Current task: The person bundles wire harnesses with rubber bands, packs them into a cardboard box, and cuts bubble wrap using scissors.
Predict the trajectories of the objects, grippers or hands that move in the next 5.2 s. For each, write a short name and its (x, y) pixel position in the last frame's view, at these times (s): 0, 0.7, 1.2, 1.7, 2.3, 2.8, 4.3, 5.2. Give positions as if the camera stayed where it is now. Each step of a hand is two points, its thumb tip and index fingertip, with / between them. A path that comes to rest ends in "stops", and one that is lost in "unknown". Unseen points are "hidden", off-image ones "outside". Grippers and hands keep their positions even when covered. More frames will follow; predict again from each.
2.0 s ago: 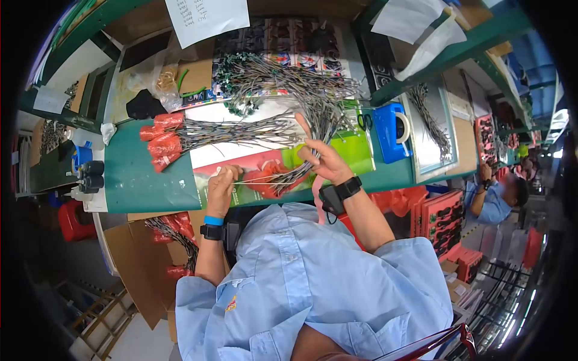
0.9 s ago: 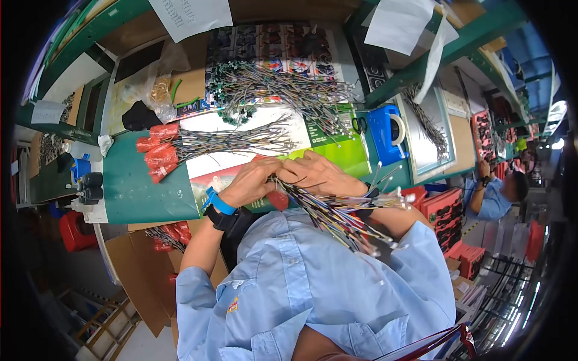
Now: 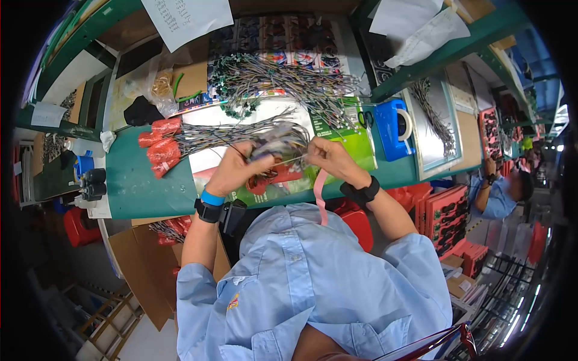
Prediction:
large wire harness bundle with red-wrapped ends: (264, 155) (273, 145) (259, 153) (281, 172) (291, 169) (302, 159) (325, 196) (274, 153)
rubber band: (291, 160) (310, 164) (331, 169) hidden hidden hidden hidden hidden
left hand: (271, 159)/(272, 151) (257, 151)/(272, 137) (260, 135)/(265, 147) (302, 184)/(287, 135) (279, 178)/(271, 176) (287, 191)/(278, 186) (291, 184)/(305, 170) (283, 161)/(278, 143)
right hand: (305, 158)/(315, 157) (297, 159)/(293, 156) (337, 173)/(319, 168) (282, 190)/(283, 165) (300, 186)/(298, 178) (337, 121)/(331, 124) (305, 183)/(302, 170) (304, 153)/(308, 147)

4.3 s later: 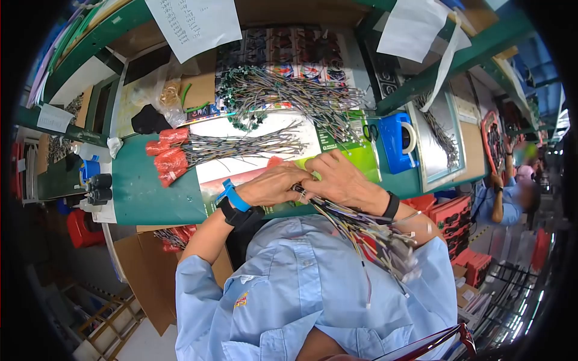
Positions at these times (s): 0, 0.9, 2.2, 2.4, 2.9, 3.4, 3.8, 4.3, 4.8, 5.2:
large wire harness bundle with red-wrapped ends: (331, 209) (281, 165) (253, 159) (248, 160) (151, 270) (155, 284) (191, 243) (189, 248) stops
left hand: (297, 198)/(311, 184) (290, 175)/(285, 157) (243, 141)/(253, 119) (252, 147)/(251, 124) (150, 262)/(160, 258) (162, 280)/(166, 283) (205, 249)/(201, 246) (165, 248)/(157, 246) (251, 227)/(250, 209) (258, 213)/(253, 198)
right hand: (311, 198)/(309, 185) (310, 167)/(314, 162) (287, 166)/(285, 158) (276, 182)/(271, 156) (211, 244)/(194, 237) (215, 265)/(205, 263) (253, 248)/(249, 246) (312, 229)/(316, 229) (299, 196)/(298, 194) (210, 169)/(204, 138)

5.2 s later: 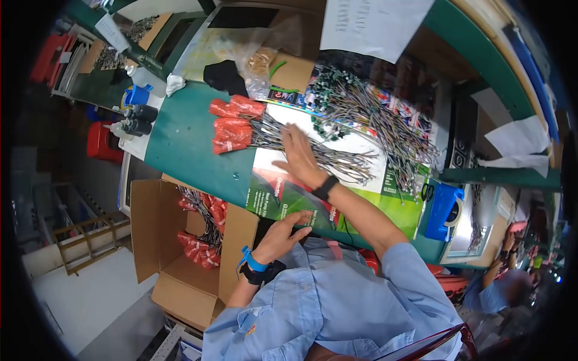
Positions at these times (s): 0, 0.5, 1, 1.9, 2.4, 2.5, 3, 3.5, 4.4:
wire harness bunch with red-wrapped end: (273, 144) (283, 150) (311, 175) (308, 206) (311, 196) (308, 197) (302, 199) (308, 218) (304, 217)
wire harness bunch with red-wrapped end: hidden hidden (312, 165) (316, 174) (316, 174) (316, 174) (316, 174) (316, 174) (310, 204)
wire harness bunch with red-wrapped end: (282, 126) (292, 143) (325, 158) stops
left hand: (310, 231)/(311, 214) (290, 222)/(288, 207) (302, 219)/(301, 205) (284, 198)/(286, 186) (273, 188)/(277, 178) (267, 186)/(273, 179) (263, 190)/(267, 181) (288, 203)/(294, 201) (298, 200)/(306, 196)
right hand: (276, 161)/(285, 129) (298, 152)/(296, 148) (307, 174)/(308, 160) (374, 227)/(372, 222) (383, 205)/(375, 208) (381, 202)/(373, 205) (373, 206)/(365, 208) (371, 199)/(372, 193) (305, 208)/(303, 198)

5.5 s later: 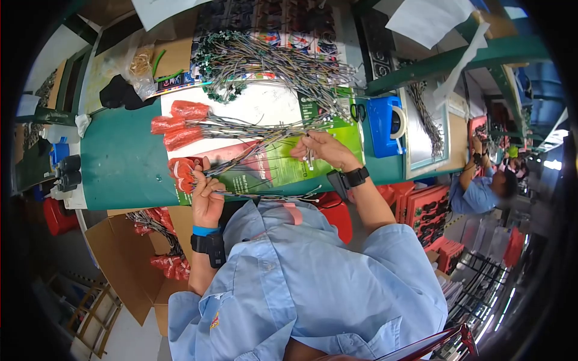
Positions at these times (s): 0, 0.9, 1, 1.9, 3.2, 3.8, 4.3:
wire harness bunch with red-wrapped end: (233, 162) (245, 181) (245, 185) hidden hidden hidden hidden
wire harness bunch with red-wrapped end: (230, 134) (230, 134) (230, 134) (233, 172) (230, 165) (225, 179) hidden
left hand: (194, 173)/(197, 165) (208, 176)/(214, 171) (212, 178)/(218, 174) (211, 178)/(223, 165) (185, 174)/(193, 170) (190, 178)/(199, 176) (199, 177)/(211, 176)
right hand: (304, 138)/(298, 148) (306, 152)/(300, 136) (270, 136)/(271, 131) (219, 177)/(214, 168) (306, 143)/(298, 150) (305, 149)/(303, 139) (196, 134)/(188, 119)

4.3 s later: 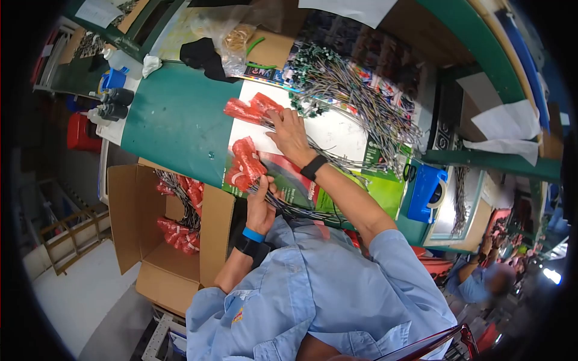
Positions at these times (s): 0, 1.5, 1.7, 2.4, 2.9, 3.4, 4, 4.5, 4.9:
wire harness bunch with red-wrapped end: (287, 132) (287, 176) (287, 174) (281, 177) (289, 198) hidden hidden hidden hidden
wire harness bunch with red-wrapped end: (309, 143) (309, 143) (309, 143) (309, 143) (307, 138) (297, 176) (294, 186) (297, 174) (294, 177)
left hand: (261, 177)/(271, 180) (253, 170)/(263, 172) (252, 169)/(263, 171) (251, 171)/(261, 172) (266, 174)/(275, 180) (271, 171)/(283, 170) (266, 167)/(275, 169) (251, 163)/(261, 163) (249, 165)/(259, 163)
right hand: (270, 134)/(269, 117) (367, 187)/(364, 182) (361, 182)/(358, 181) (359, 186)/(353, 184) (292, 132)/(300, 126) (288, 170)/(286, 164) (307, 198)/(299, 181) (360, 177)/(352, 181) (357, 183)/(347, 184)

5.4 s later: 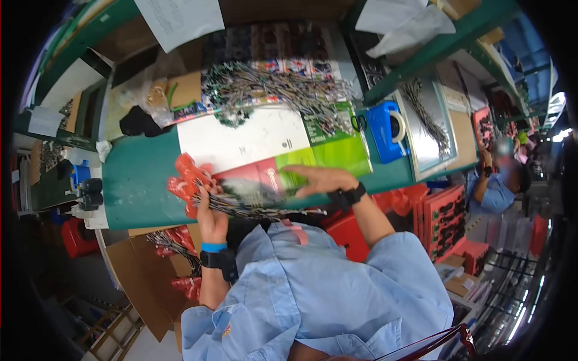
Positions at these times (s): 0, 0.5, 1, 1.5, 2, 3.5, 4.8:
wire harness bunch with red-wrapped end: (235, 209) (248, 198) (275, 169) (280, 165) (275, 167) (296, 142) (310, 152)
rubber band: hidden hidden hidden hidden (353, 65) (292, 159) (262, 168)
left hand: (200, 189)/(206, 183) (203, 192)/(209, 193) (248, 167)/(252, 166) (248, 166)/(253, 165) (247, 167)/(253, 164) (253, 172)/(271, 172) (228, 171)/(241, 174)
right hand: (297, 197)/(285, 170) (281, 201)/(281, 190) (307, 141)/(303, 131) (324, 57)/(325, 54) (359, 61)/(354, 59) (290, 150)/(286, 149) (308, 147)/(302, 146)

